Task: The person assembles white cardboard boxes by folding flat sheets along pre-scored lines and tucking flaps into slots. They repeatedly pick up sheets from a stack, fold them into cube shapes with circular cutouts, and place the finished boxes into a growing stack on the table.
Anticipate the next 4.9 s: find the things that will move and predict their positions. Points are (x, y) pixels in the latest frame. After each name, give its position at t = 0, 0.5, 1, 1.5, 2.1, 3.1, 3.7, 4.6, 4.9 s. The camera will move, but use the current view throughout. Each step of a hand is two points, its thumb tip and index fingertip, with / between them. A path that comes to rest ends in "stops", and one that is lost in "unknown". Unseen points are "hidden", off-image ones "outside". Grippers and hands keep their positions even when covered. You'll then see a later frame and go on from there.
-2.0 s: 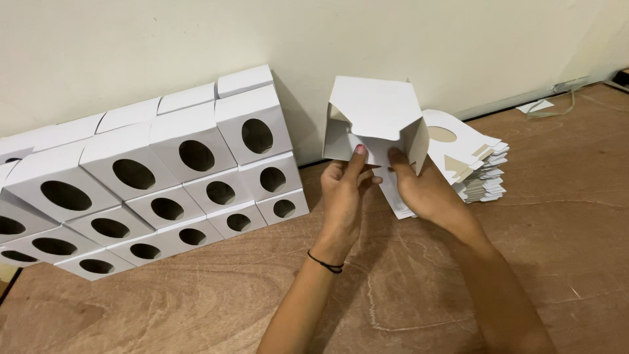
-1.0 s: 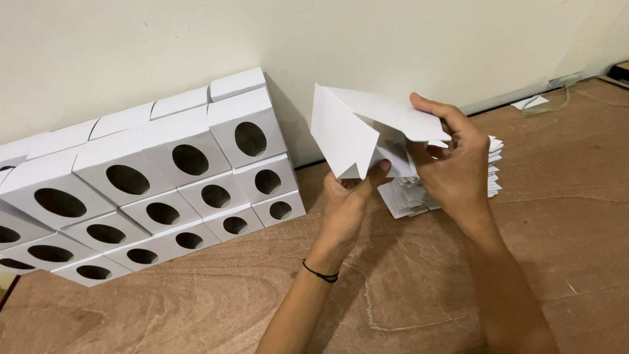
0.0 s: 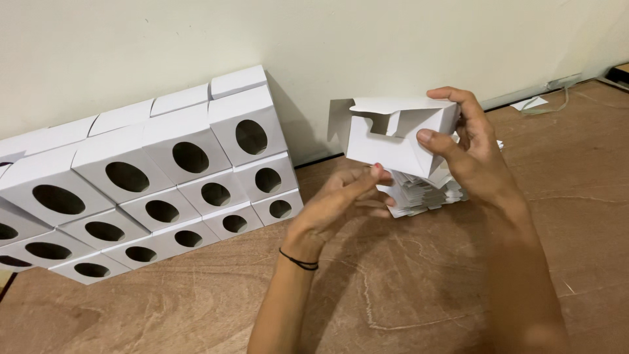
white cardboard box with oval cutout: (401, 133) (397, 151) (399, 151) (378, 157) (366, 159) (389, 150) (415, 142) (423, 151) (423, 170)
left hand: (382, 170)/(396, 184) (340, 172)/(351, 131) (350, 174)/(351, 151) (356, 155)/(333, 120) (343, 163)/(319, 135) (348, 160)/(339, 141) (378, 179)/(369, 140) (388, 190)/(352, 124) (354, 170)/(378, 133)
right hand: (425, 149)/(434, 105) (430, 158)/(451, 77) (424, 155)/(425, 100) (383, 166)/(408, 134) (370, 182)/(391, 142) (398, 167)/(415, 126) (435, 142)/(448, 114) (452, 140)/(451, 118) (462, 162)/(423, 136)

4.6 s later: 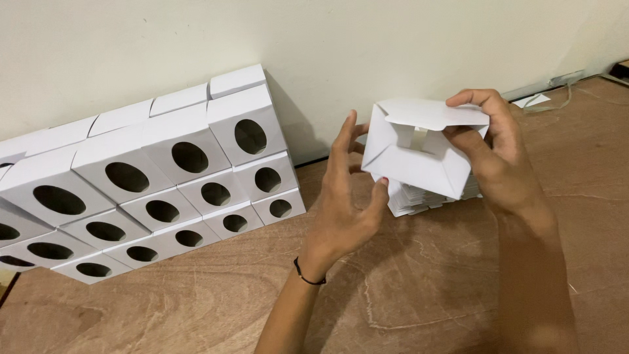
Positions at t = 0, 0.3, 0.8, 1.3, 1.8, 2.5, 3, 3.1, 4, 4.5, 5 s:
white cardboard box with oval cutout: (423, 146) (423, 165) (399, 162) (413, 156) (425, 146) (356, 143) (365, 145) (369, 148) (371, 158) (381, 160) (384, 161)
left hand: (388, 185)/(351, 118) (353, 165)/(378, 128) (356, 166)/(339, 125) (366, 168)/(355, 197) (371, 166)/(356, 199) (327, 143)/(337, 169) (353, 157)/(368, 167) (353, 159)/(360, 177) (357, 158)/(363, 181) (354, 154)/(373, 165) (359, 157)/(380, 159)
right hand: (452, 134)/(451, 112) (463, 156)/(423, 130) (410, 166)/(421, 118) (433, 153)/(437, 107) (461, 134)/(462, 98) (418, 193)/(391, 144) (424, 159)/(385, 129) (406, 168)/(409, 139) (388, 180)/(406, 167) (387, 181)/(384, 164) (400, 185)/(389, 122)

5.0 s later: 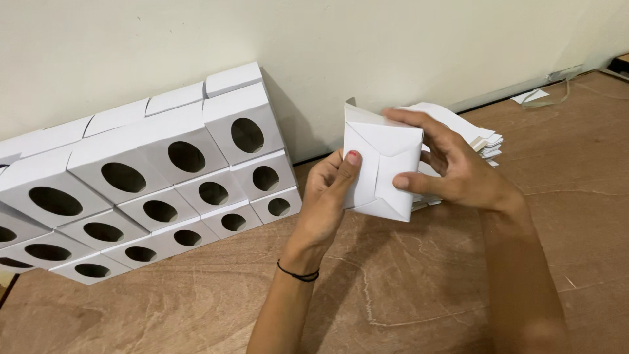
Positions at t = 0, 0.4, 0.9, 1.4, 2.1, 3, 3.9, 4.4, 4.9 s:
white cardboard box with oval cutout: (381, 162) (382, 150) (377, 151) (372, 142) (372, 141) (352, 130) (381, 152) (382, 151) (376, 155)
left hand: (356, 159)/(378, 161) (366, 167)/(371, 163) (383, 174)/(384, 157) (387, 170)/(383, 153) (391, 177)/(387, 156) (355, 160)/(359, 136) (382, 183)/(353, 128) (360, 156)/(339, 135) (343, 154)/(342, 137)
right hand: (398, 187)/(386, 123) (382, 178)/(384, 129) (395, 153)/(412, 91) (409, 147)/(417, 92) (416, 140)/(408, 92) (392, 173)/(393, 104) (405, 173)/(411, 98) (379, 157)/(395, 148) (365, 166)/(360, 139)

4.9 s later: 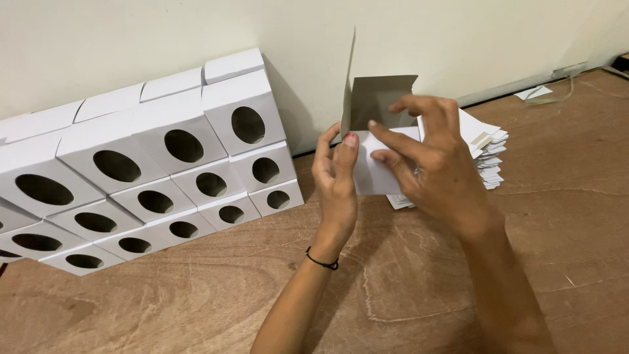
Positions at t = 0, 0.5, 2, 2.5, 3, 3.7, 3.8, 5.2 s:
white cardboard box with oval cutout: (385, 148) (374, 140) (397, 148) (369, 138) (364, 188) (382, 153) (381, 148) (382, 137)
left hand: (351, 146)/(349, 128) (374, 148)/(351, 120) (379, 147)/(334, 123) (341, 143)/(338, 129) (336, 142)/(347, 153) (382, 159)/(384, 158) (378, 159)/(379, 164) (406, 195)/(324, 106)
right hand: (373, 159)/(369, 131) (395, 144)/(391, 154) (400, 167)/(388, 144) (417, 137)/(428, 97) (409, 178)/(365, 166) (387, 155)/(389, 163) (387, 159)/(387, 150) (427, 175)/(397, 136)

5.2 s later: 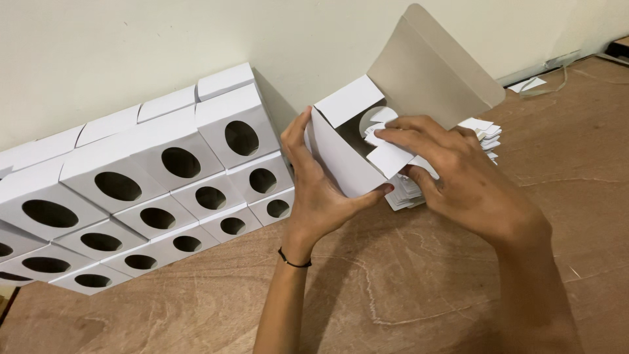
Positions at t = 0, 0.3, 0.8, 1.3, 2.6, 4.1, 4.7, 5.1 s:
white cardboard box with oval cutout: (366, 143) (345, 130) (368, 138) (368, 166) (374, 259) (370, 272) (365, 253) (363, 248)
left hand: (393, 197)/(306, 117) (390, 182)/(283, 140) (397, 190)/(305, 156) (328, 155)/(333, 130) (355, 239)/(357, 244) (328, 234)/(334, 251) (351, 283)/(351, 255) (358, 271)/(358, 258)
right hand: (413, 176)/(380, 140) (437, 133)/(490, 76) (383, 197)/(404, 109) (399, 234)/(387, 140) (367, 238)/(365, 233) (373, 254)/(369, 233) (372, 282)/(361, 254) (368, 273)/(359, 259)

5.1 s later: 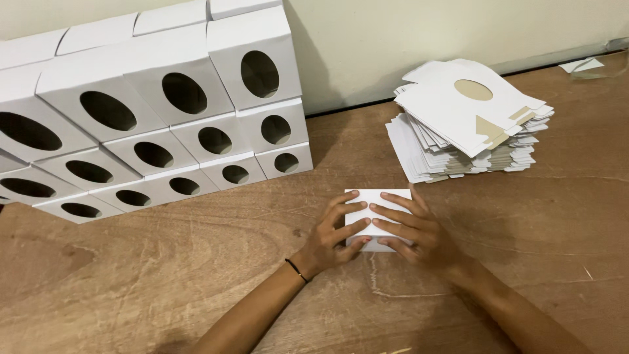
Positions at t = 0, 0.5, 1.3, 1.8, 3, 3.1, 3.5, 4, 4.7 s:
white cardboard box with oval cutout: (378, 220) (379, 223) (391, 226) (389, 228) (383, 223) (376, 226) (381, 206) (365, 194) (341, 141)
left hand: (369, 244)/(371, 230) (375, 248)/(380, 239) (379, 252)/(364, 229) (368, 249)/(368, 227) (355, 243)/(363, 232) (344, 238)/(350, 227) (348, 217)/(354, 207) (343, 209)/(325, 194) (340, 212)/(320, 167)
right hand: (380, 247)/(373, 231) (381, 248)/(383, 240) (403, 230)/(405, 228) (399, 233)/(399, 231) (405, 241)/(406, 221) (398, 241)/(399, 223) (394, 237)/(411, 205) (393, 229)/(405, 194) (360, 171)/(371, 153)

